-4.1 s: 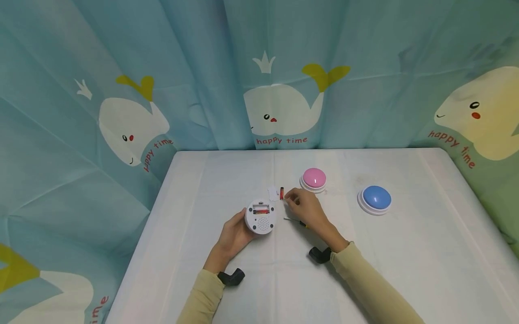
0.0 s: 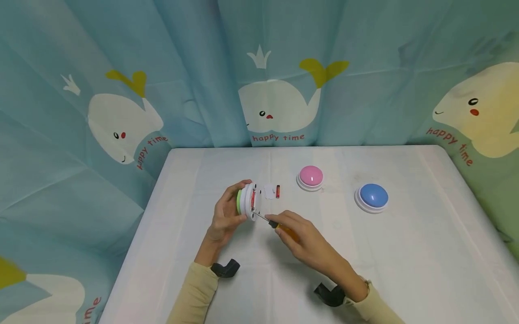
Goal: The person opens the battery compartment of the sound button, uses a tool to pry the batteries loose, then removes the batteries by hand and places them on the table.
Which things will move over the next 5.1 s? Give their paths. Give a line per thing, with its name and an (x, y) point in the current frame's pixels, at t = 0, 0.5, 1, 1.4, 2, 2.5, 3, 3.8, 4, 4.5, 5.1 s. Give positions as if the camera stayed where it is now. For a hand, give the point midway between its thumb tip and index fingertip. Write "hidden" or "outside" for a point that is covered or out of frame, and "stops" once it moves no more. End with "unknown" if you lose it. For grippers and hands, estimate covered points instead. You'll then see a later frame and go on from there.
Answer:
yellow-handled screwdriver: (281, 229) (275, 228) (271, 235) (270, 237) (266, 238) (267, 237) (267, 237) (275, 242) (278, 240) (285, 235) (296, 230)
right hand: (270, 226) (268, 228) (263, 231) (262, 234) (259, 236) (259, 235) (260, 235) (266, 243) (273, 243) (286, 241) (296, 234)

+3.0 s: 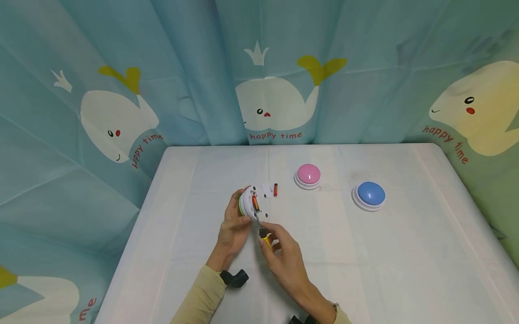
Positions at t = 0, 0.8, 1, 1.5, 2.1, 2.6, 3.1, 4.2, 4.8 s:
green and white sound button: (253, 203) (254, 204) (254, 203) (255, 204) (255, 205) (256, 206) (254, 207) (257, 213) (257, 213)
yellow-handled screwdriver: (266, 238) (274, 242) (277, 240) (284, 235) (295, 230) stops
right hand: (258, 234) (264, 242) (271, 242) (284, 240) (294, 233) (296, 234) (287, 229) (264, 213) (255, 212)

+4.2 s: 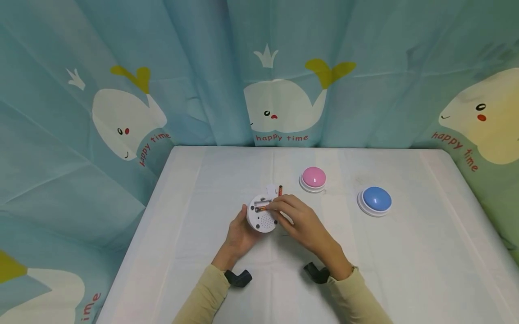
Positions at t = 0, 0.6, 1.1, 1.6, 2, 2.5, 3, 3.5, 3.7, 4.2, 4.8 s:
green and white sound button: (262, 214) (262, 215) (262, 215) (261, 212) (259, 211) (260, 211) (260, 212) (260, 211) (260, 212) (259, 210) (255, 199)
red and black battery: (263, 209) (262, 209) (261, 204) (277, 185) (286, 185) (285, 189) (285, 191) stops
left hand: (256, 200) (256, 203) (256, 201) (252, 199) (250, 198) (251, 198) (251, 199) (251, 198) (251, 198) (248, 198) (246, 190)
right hand: (269, 214) (260, 213) (261, 207) (276, 186) (284, 185) (285, 189) (285, 191) (285, 190) (285, 190) (286, 192) (297, 183)

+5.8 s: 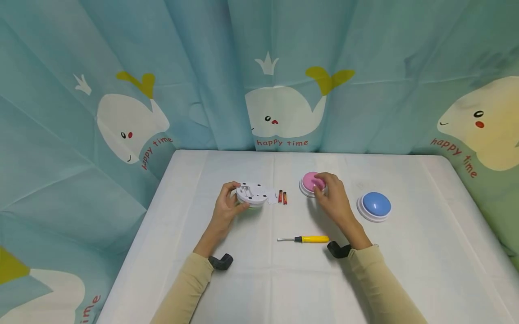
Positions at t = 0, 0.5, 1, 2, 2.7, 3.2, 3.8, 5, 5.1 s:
pink and white sound button: (313, 184) (312, 184) (312, 184) (316, 187) (316, 190) (309, 193) (300, 196) (291, 200) (292, 200)
white battery cover: hidden hidden hidden hidden (311, 190) (301, 191) (293, 193) (287, 195) (287, 195)
left hand: (245, 195) (245, 196) (245, 198) (244, 199) (254, 191) (279, 192) (288, 189) stops
right hand: (316, 183) (313, 182) (313, 184) (317, 184) (323, 183) (316, 185) (307, 190) (297, 189) (297, 189)

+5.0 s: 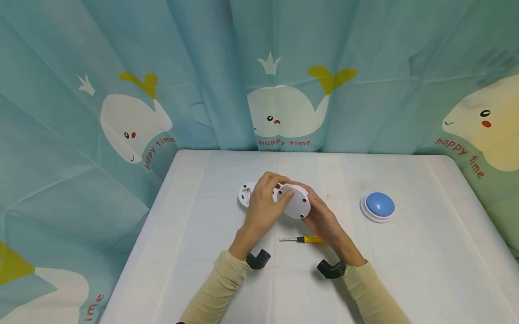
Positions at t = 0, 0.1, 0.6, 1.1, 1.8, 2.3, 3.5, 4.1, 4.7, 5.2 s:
pink and white sound button: (294, 201) (294, 201) (297, 200) (296, 200) (295, 199) (296, 199) (300, 198) (301, 199) stops
left hand: (293, 188) (292, 187) (290, 191) (289, 192) (287, 193) (286, 192) (290, 200) stops
right hand: (299, 189) (299, 189) (300, 194) (298, 198) (295, 199) (295, 198) (299, 198) (299, 200) (300, 200) (304, 199)

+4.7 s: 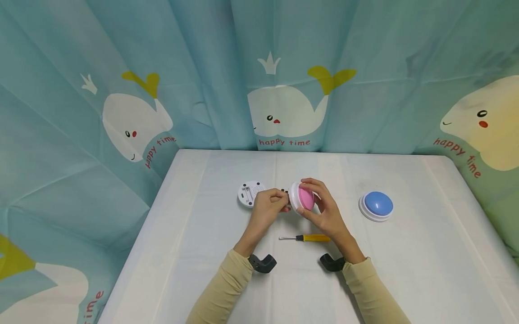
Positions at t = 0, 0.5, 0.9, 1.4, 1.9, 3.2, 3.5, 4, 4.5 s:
yellow-handled screwdriver: (305, 238) (305, 238) (305, 238) (305, 238) (305, 238) (305, 238) (305, 238) (320, 237) (311, 223)
pink and white sound button: (302, 198) (303, 199) (314, 195) (324, 191) (333, 188) (333, 189) (334, 189) (336, 191) (337, 196)
white battery cover: hidden (290, 201) (295, 201) (309, 198) (318, 193) stops
left hand: (289, 200) (289, 199) (292, 200) (306, 196) (318, 188) (315, 207) (319, 228) (322, 238) (319, 224)
right hand: (300, 199) (303, 198) (313, 194) (325, 189) (334, 186) (334, 188) (335, 188) (338, 190) (343, 192)

